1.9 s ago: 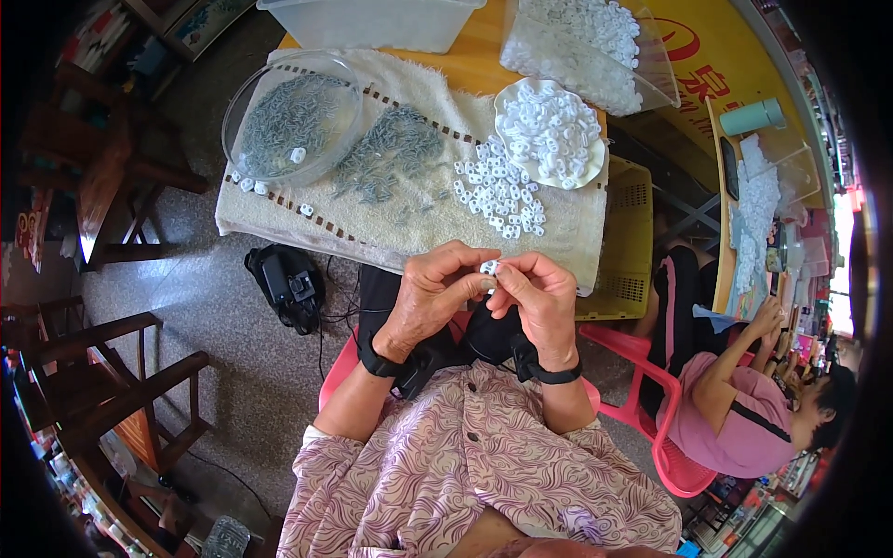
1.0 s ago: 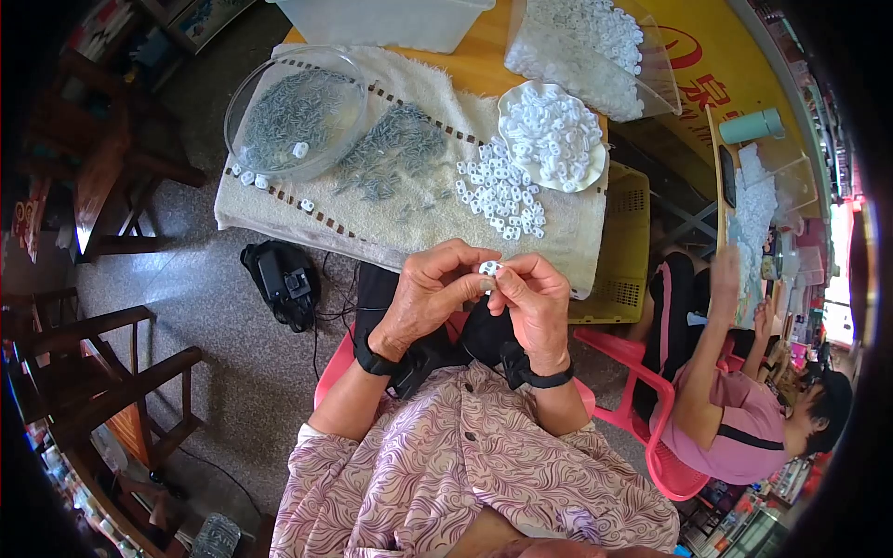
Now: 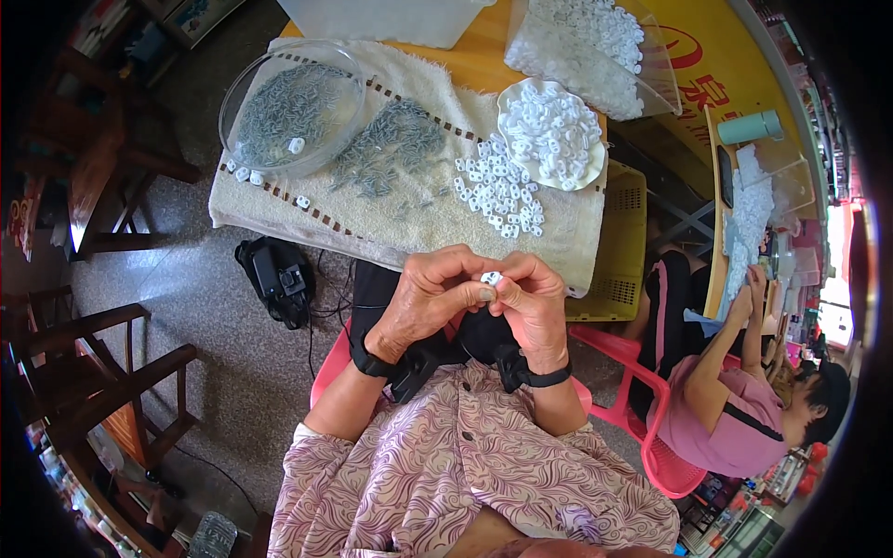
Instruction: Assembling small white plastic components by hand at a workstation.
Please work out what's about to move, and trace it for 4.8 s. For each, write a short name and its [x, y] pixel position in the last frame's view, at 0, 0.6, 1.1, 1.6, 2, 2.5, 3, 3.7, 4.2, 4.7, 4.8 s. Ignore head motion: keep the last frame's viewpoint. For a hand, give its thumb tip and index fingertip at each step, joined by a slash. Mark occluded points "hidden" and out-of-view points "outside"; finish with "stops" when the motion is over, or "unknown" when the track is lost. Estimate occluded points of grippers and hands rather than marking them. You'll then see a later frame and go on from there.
white plastic housing: [491, 278] [500, 263] [494, 269] [490, 273] [493, 275] [491, 269] [477, 253] [452, 235] [474, 242] hidden hidden
small white plastic insert: hidden [496, 291] hidden hidden hidden [507, 280] [505, 274] [513, 264] [511, 269] [505, 275] [503, 274]
left hand: [491, 290]/[500, 271] [493, 276]/[503, 253] [480, 277]/[499, 255] [479, 284]/[495, 256] [482, 285]/[493, 259] [475, 277]/[492, 252] [474, 265]/[478, 238] [454, 245]/[455, 223] [473, 251]/[479, 226] [467, 238]/[469, 227] [445, 221]/[447, 213]
right hand: [501, 281]/[505, 279] [514, 271]/[506, 273] [508, 279]/[493, 283] [505, 282]/[492, 293] [509, 284]/[499, 297] [516, 283]/[500, 292] [513, 277]/[504, 279] [514, 271]/[509, 259] [516, 276]/[511, 260] [512, 279]/[507, 265] [511, 278]/[505, 266]

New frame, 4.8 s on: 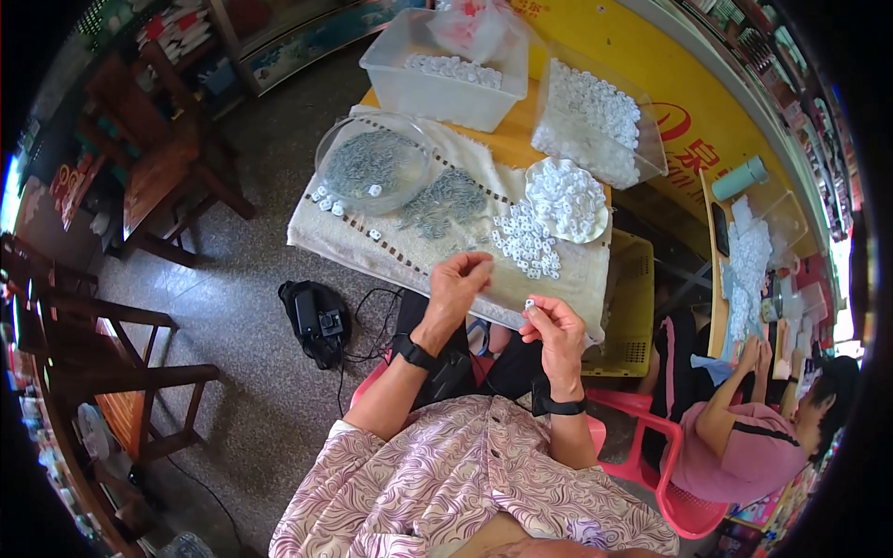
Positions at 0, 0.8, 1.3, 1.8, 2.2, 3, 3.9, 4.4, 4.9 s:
small white plastic insert: [530, 303] [514, 295] [509, 283] [510, 277] stops
left hand: [487, 263]/[488, 258] [365, 225]/[361, 232] [357, 227]/[351, 229] [411, 271]/[408, 273] [500, 292]/[496, 295] [502, 285]/[509, 264] [502, 290]/[505, 268] stops
right hand: [536, 308]/[532, 300] [518, 298]/[515, 292] [513, 288]/[509, 283] [510, 280]/[510, 273] [519, 283]/[513, 274] [541, 286]/[540, 282] [533, 285]/[533, 280] stops

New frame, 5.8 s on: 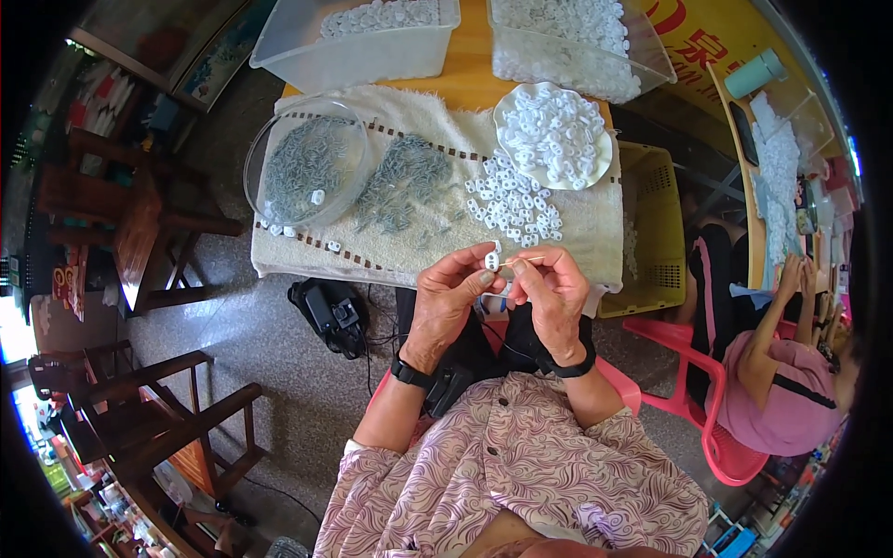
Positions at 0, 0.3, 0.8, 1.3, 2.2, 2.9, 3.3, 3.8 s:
white plastic housing: [493, 261] [492, 263] [477, 250] [484, 261] [496, 247] [471, 249] stops
wooden toothpick: [519, 259] [518, 263] [520, 258] [506, 267] [515, 255] [488, 254] stops
left hand: [489, 276]/[490, 247] [490, 278]/[492, 250] [477, 262]/[480, 241] [479, 265]/[487, 252] [484, 253]/[491, 244] [466, 252]/[473, 242] [464, 251]/[470, 242] [472, 252]/[480, 242]
right hand: [522, 266]/[523, 257] [518, 268]/[520, 262] [531, 262]/[533, 254] [514, 275]/[517, 263] [737, 531]/[726, 513] [806, 409]/[783, 403] [669, 522]/[654, 501] [638, 542]/[623, 520]

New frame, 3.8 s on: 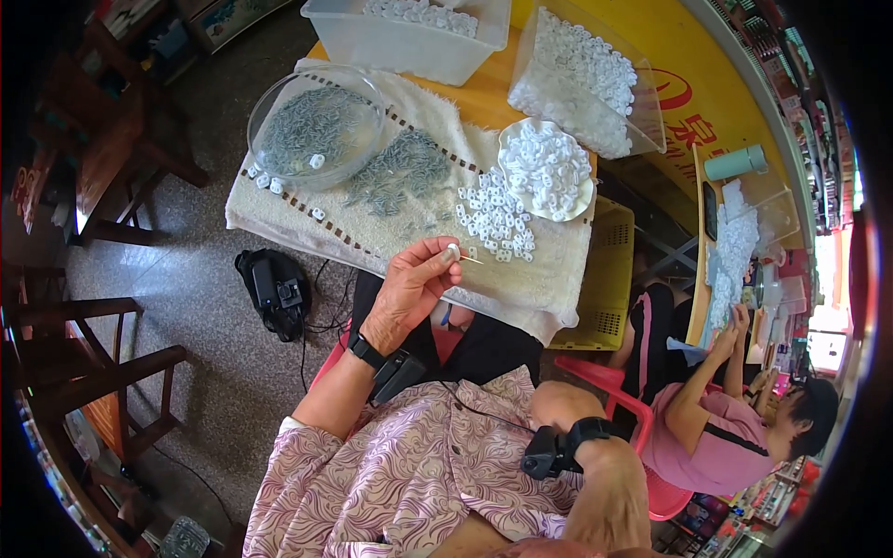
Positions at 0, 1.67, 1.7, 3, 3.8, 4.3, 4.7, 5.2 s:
white plastic housing: [453, 251] [459, 261] [461, 261] [474, 276] [475, 283] [470, 278] stops
wooden toothpick: [469, 259] [483, 266] [483, 266] [490, 272] [500, 278] [487, 286] [485, 286] [477, 288]
left hand: [452, 252]/[460, 244] [459, 274]/[462, 249] [459, 274]/[463, 250] [473, 286]/[480, 266] [462, 283]/[480, 268] [460, 279]/[479, 263] stops
right hand: [614, 517]/[592, 503] [501, 269]/[497, 264] [501, 269]/[496, 264] [500, 268]/[500, 262] [498, 278]/[503, 265] [500, 284]/[504, 274] [499, 287]/[502, 277] [483, 296]/[490, 285]

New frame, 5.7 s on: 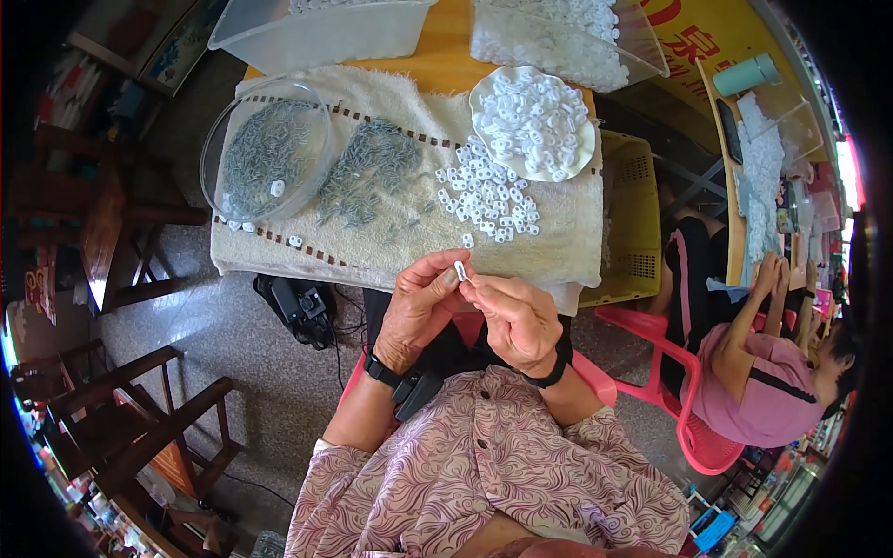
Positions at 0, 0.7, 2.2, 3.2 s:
wooden toothpick: [472, 285] [472, 281] [473, 278] [454, 298]
right hand: [482, 290]/[484, 286] [485, 293]/[488, 284] [484, 274]/[489, 265] [470, 273]/[476, 269]

